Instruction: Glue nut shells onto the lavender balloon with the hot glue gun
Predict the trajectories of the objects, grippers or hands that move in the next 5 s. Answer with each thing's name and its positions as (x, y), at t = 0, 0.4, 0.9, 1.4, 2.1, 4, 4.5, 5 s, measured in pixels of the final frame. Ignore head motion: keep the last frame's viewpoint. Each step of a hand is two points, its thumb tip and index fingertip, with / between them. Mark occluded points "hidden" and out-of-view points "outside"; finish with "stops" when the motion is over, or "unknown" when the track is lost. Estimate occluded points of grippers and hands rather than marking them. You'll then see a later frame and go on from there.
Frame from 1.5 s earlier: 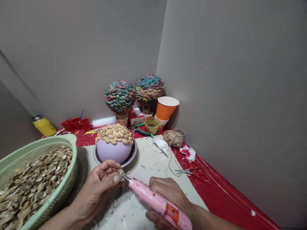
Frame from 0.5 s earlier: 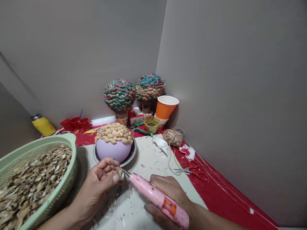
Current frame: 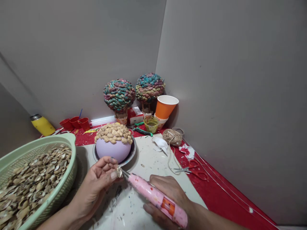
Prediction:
pink hot glue gun: (155, 199) (155, 199) (154, 201) (155, 201) (154, 202) (130, 196) stops
right hand: (148, 206)/(155, 208) (147, 206)/(155, 208) (147, 209)/(154, 209) (147, 210)/(155, 211) (145, 208)/(158, 212) (113, 129)/(111, 123) (111, 130)/(112, 125) (111, 130)/(112, 126)

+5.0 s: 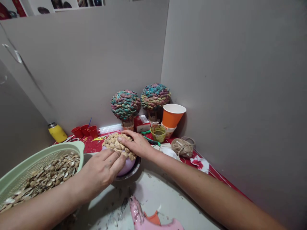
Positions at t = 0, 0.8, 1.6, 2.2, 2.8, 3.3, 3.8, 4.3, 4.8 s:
lavender balloon partly covered in shells: (119, 154) (120, 154) (117, 157) stops
left hand: (117, 167)/(130, 163) (117, 168)/(123, 165) (118, 140)/(119, 131) (118, 143)/(119, 133) stops
right hand: (118, 139)/(119, 134) (119, 139)/(120, 134) (132, 145)/(130, 142) (121, 163)/(119, 166) (122, 162)/(119, 164) (126, 166)/(120, 164) (125, 171)/(118, 169) (123, 168)/(117, 167) (123, 166)/(118, 166)

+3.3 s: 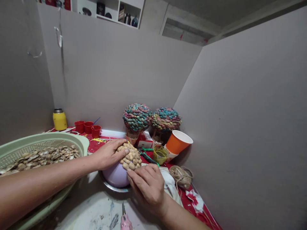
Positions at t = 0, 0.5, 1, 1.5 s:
right hand: (132, 177)/(128, 173) (129, 182)/(124, 178) (130, 178)/(124, 175) (129, 176)/(124, 175)

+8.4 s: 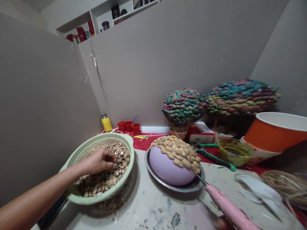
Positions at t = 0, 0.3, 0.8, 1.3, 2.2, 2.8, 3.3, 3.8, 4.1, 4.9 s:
tan nut shell: hidden (114, 155) (111, 153) (164, 199) outside outside outside outside outside hidden
left hand: (116, 168)/(116, 167) (117, 159)/(115, 157) (116, 155)/(112, 154) (172, 202)/(161, 199) outside/(234, 223) outside/(235, 227) outside/(225, 227) outside/(230, 228) outside (186, 161)/(191, 162)

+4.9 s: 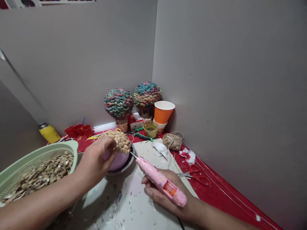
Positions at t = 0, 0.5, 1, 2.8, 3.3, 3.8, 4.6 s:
pink hot glue gun: (160, 181) (157, 182) (158, 183) (160, 183) (155, 183) (155, 187) (155, 189)
tan nut shell: hidden hidden hidden (127, 210) (140, 192) stops
left hand: (112, 151)/(115, 150) (113, 149)/(118, 150) (113, 147)/(117, 148) (128, 205)/(127, 202) (140, 191)/(137, 187) (142, 196)/(137, 191) (141, 194)/(136, 189)
right hand: (147, 192)/(147, 189) (146, 192)/(145, 191) (146, 192)/(146, 191) (147, 188)/(149, 193) (144, 194)/(153, 197) (146, 197)/(156, 199) (144, 197)/(152, 201)

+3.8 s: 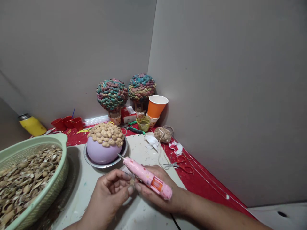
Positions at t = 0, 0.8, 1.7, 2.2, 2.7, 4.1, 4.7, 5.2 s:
pink hot glue gun: (147, 178) (147, 180) (146, 183) (148, 209) (149, 177) hidden (147, 195) (143, 190)
tan nut shell: (132, 183) (132, 182) (131, 181) (122, 173) (132, 181) (126, 181) (105, 183) (106, 181)
left hand: (134, 187)/(129, 183) (133, 185)/(129, 181) (131, 184)/(130, 180) (130, 177)/(125, 176) (133, 183)/(130, 179) (124, 179)/(124, 175) (103, 182)/(103, 176) (105, 178)/(101, 178)
right hand: (138, 188)/(148, 189) (136, 188)/(143, 190) (136, 189)/(140, 190) (143, 203)/(147, 207) (136, 182)/(138, 185) unknown

